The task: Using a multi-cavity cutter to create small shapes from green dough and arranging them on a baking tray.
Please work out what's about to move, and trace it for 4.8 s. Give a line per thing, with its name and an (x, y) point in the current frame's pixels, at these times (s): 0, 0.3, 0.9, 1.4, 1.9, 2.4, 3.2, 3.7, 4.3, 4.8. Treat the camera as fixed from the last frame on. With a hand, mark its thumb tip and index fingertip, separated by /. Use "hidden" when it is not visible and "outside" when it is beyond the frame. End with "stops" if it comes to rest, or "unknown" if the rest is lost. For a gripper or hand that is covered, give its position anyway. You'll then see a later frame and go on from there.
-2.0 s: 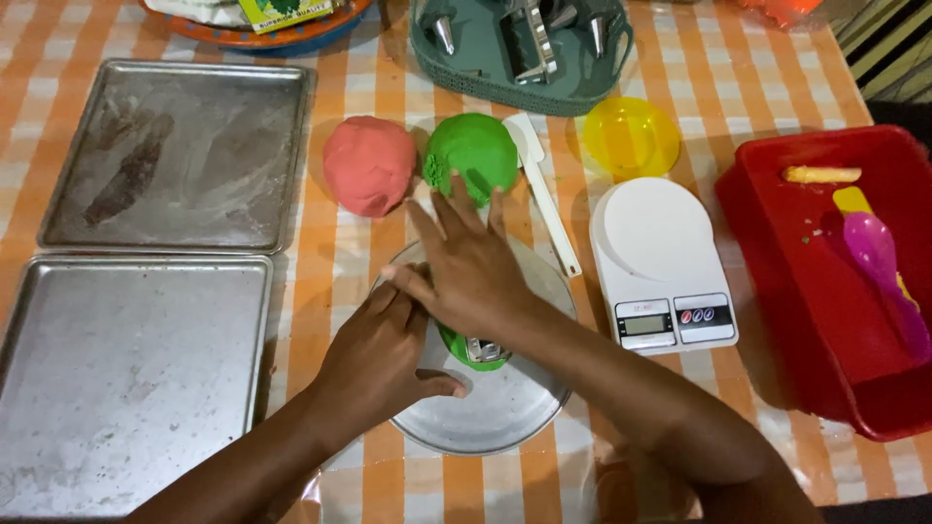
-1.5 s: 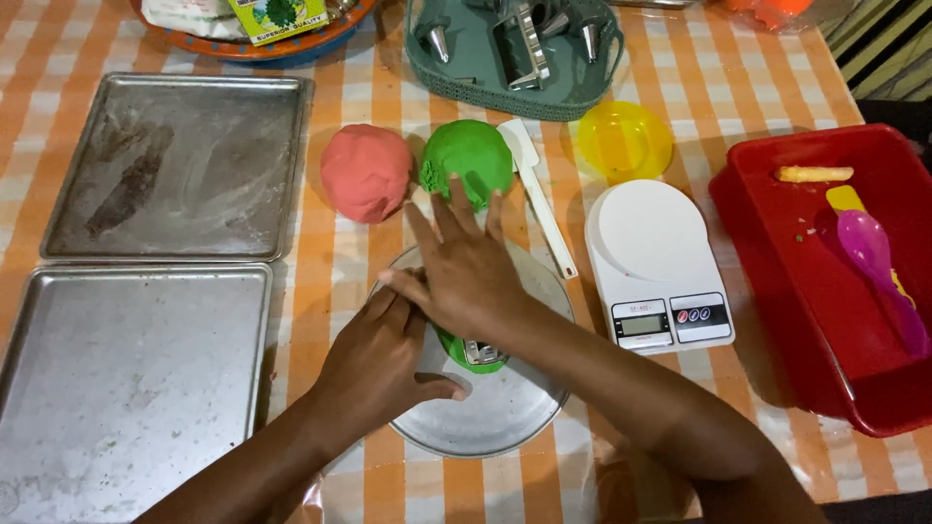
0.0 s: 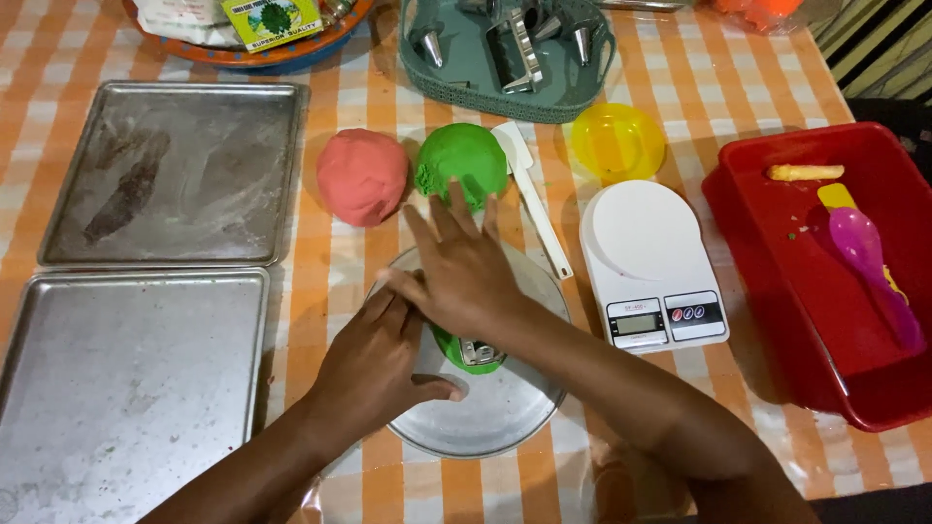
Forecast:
metal multi-cavity cutter with black handle: (476, 327) (477, 330) (479, 327) (479, 326) (473, 302) stops
flattened green dough piece: (459, 352) (459, 352) (459, 352) (459, 352) (459, 352) (494, 309) (497, 306) (509, 307) (506, 304) (491, 284)
left hand: (461, 402)/(427, 298) (463, 401)/(424, 299) (461, 402)/(424, 303) (460, 401)/(426, 299) (460, 403)/(426, 285) (491, 401)/(490, 304) stops
right hand: (380, 274)/(406, 206) (378, 280)/(401, 204) (384, 276)/(407, 206) (387, 271)/(411, 206) (486, 224)/(481, 192) (505, 292)/(500, 284) (499, 316)/(491, 248) (530, 295)/(510, 257) (511, 276)/(509, 255) (458, 232)/(463, 214)

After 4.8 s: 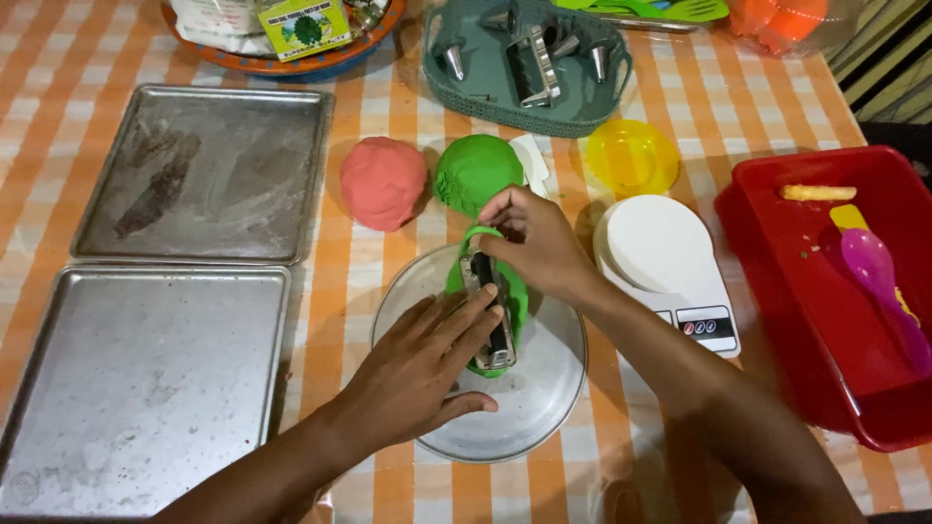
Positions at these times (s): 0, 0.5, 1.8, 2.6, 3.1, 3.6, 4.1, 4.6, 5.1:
flattened green dough piece: (507, 291) (504, 336) (451, 308) (442, 304) (435, 303) (406, 244) (401, 223) (542, 243) (547, 219)
left hand: (500, 409)/(499, 313) (493, 405)/(487, 327) (473, 370)/(453, 348) (429, 323)/(419, 311) (429, 312)/(423, 306) (383, 234)/(388, 229) (380, 206)/(382, 177) (523, 308)/(555, 282) (460, 401)/(444, 299)
right hand: (475, 240)/(482, 222) (476, 317)/(472, 299) (472, 306)/(465, 272) (477, 300)/(467, 258) (474, 303)/(466, 252) (479, 303)/(465, 250) (473, 302)/(475, 232) (563, 220)/(519, 189) (528, 231)/(529, 198)

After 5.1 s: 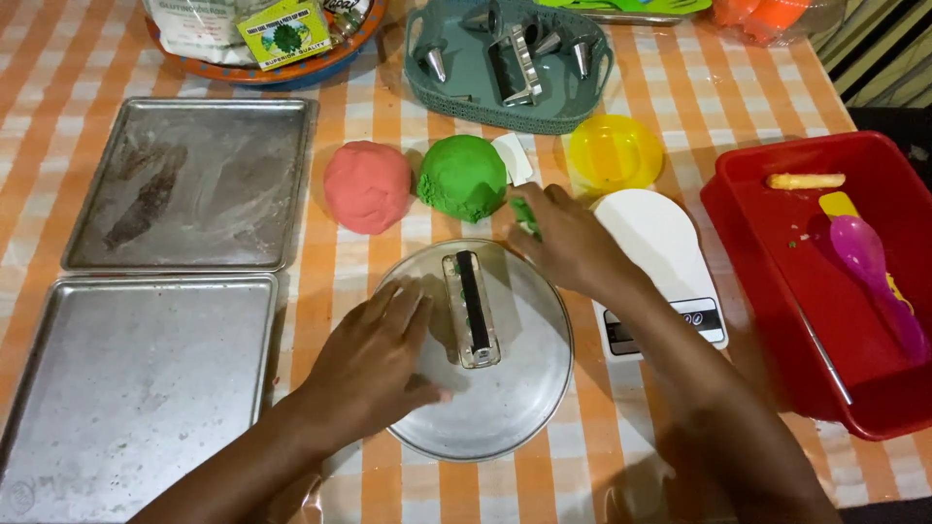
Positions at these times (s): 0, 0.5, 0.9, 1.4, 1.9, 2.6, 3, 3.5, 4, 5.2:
metal multi-cavity cutter with black handle: (470, 309) (470, 309) (469, 310) (469, 308) (468, 312) (468, 305) (449, 314) (433, 333) (446, 313) (504, 306)
flattened green dough piece: (524, 217) (504, 239) (517, 245) stops
left hand: (447, 401)/(428, 300) (447, 418)/(435, 306) (444, 412)/(434, 312) (444, 412)/(431, 314) (444, 412)/(431, 316) (437, 345)/(431, 299) (448, 366)/(454, 331) (450, 375)/(445, 344) (459, 356)/(448, 335) (459, 373)/(440, 337)
right hand: (507, 229)/(509, 197) (485, 262)/(483, 198) (455, 333)/(462, 245) (456, 334)/(460, 249) (462, 335)/(455, 250) (474, 314)/(451, 240) (452, 321)/(416, 254) (440, 337)/(398, 287) (453, 326)/(409, 268) (495, 313)/(483, 244)

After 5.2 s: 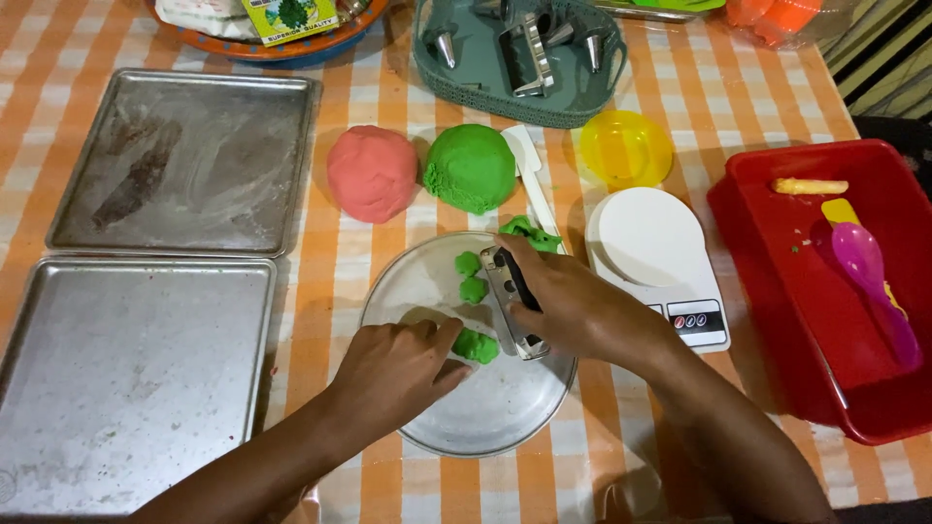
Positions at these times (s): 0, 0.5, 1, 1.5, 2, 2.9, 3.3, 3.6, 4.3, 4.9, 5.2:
metal multi-cavity cutter with black handle: (514, 301) (570, 182) (551, 169) stops
small green dough flower: (466, 344) (466, 343) (466, 343) (466, 334) (458, 306) (469, 293) (460, 297) (449, 306) (372, 270) (241, 279) (220, 264)
left hand: (464, 368)/(445, 330) (466, 366)/(449, 327) (466, 363)/(444, 332) (455, 340)/(447, 330) (440, 314)/(447, 315) (429, 324)/(420, 311) (440, 386)/(403, 366) (435, 411)/(400, 376) (406, 365)/(395, 353) (455, 434)/(441, 416) (256, 327)/(258, 341)
right hand: (506, 308)/(495, 237) (596, 179)/(604, 136) (557, 158)/(571, 130) (560, 179)/(571, 163) (498, 272)/(482, 240) (474, 303)/(470, 287) (463, 311)/(467, 295) (452, 315)/(452, 304) (392, 281)/(388, 260) (260, 282)/(251, 266) (240, 264)/(235, 247)

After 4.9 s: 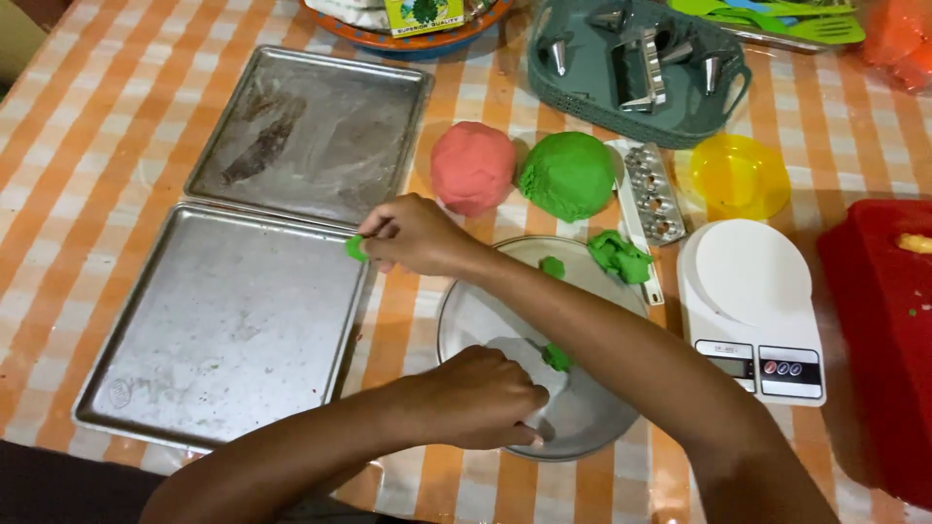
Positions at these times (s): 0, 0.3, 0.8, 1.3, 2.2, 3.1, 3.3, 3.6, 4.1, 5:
small green dough flower: (357, 247) (344, 231) (332, 230) (341, 248) stops
small green dough flower: (552, 268) (552, 268) (552, 268) (552, 268) (553, 270) (542, 265) (527, 264) (519, 270) (368, 241) (307, 249)
left hand: (528, 431)/(515, 411) (363, 294)/(358, 307) (333, 239)/(335, 226) (347, 259)/(345, 246) (498, 282)/(508, 270) (525, 280)/(527, 262) (532, 280)/(527, 262) (521, 279)/(522, 268) (360, 244)/(369, 234) (297, 239)/(291, 234)
right hand: (368, 253)/(359, 237) (355, 234)/(349, 218) (368, 243)/(352, 218) (562, 258)/(558, 250) (565, 275)/(558, 261) (561, 267)/(549, 252) (546, 276)/(536, 260) (536, 281)/(525, 267) (482, 290)/(467, 280) (492, 295)/(477, 295)

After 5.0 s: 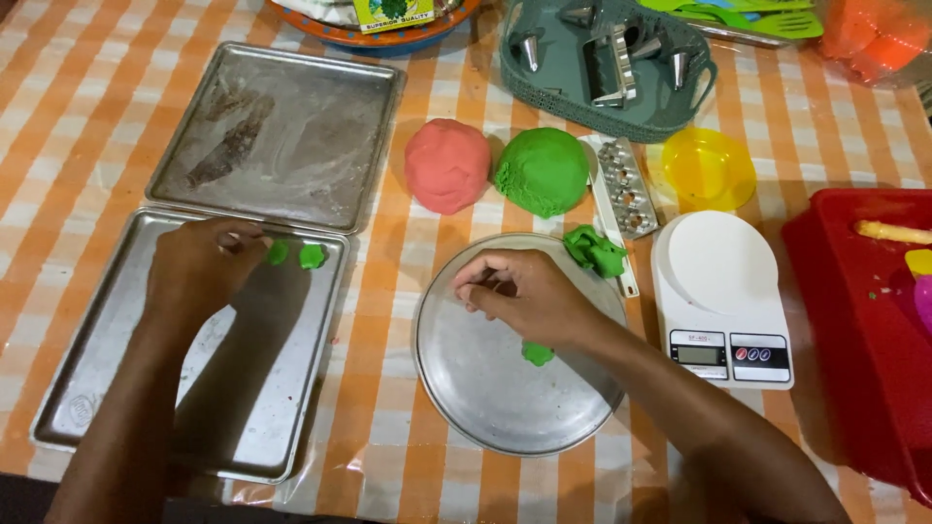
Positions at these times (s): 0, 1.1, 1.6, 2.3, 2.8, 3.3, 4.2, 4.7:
small green dough flower: (535, 292) (535, 292) (535, 292) (536, 289) (531, 284) (464, 270) (246, 245) (245, 246)
left hand: (265, 242)/(259, 237) (295, 250)/(298, 244) (431, 283)/(445, 270) (502, 303)/(506, 275) (521, 295)/(521, 273) (446, 281)/(459, 257) (237, 250)/(238, 237) (229, 247)/(232, 239)
right hand: (467, 292)/(453, 293) (446, 303)/(431, 295) (550, 301)/(541, 293) (542, 301)/(536, 277) (540, 289)/(543, 262) (520, 287)/(507, 268) (409, 308)/(401, 305) (460, 295)/(452, 295)

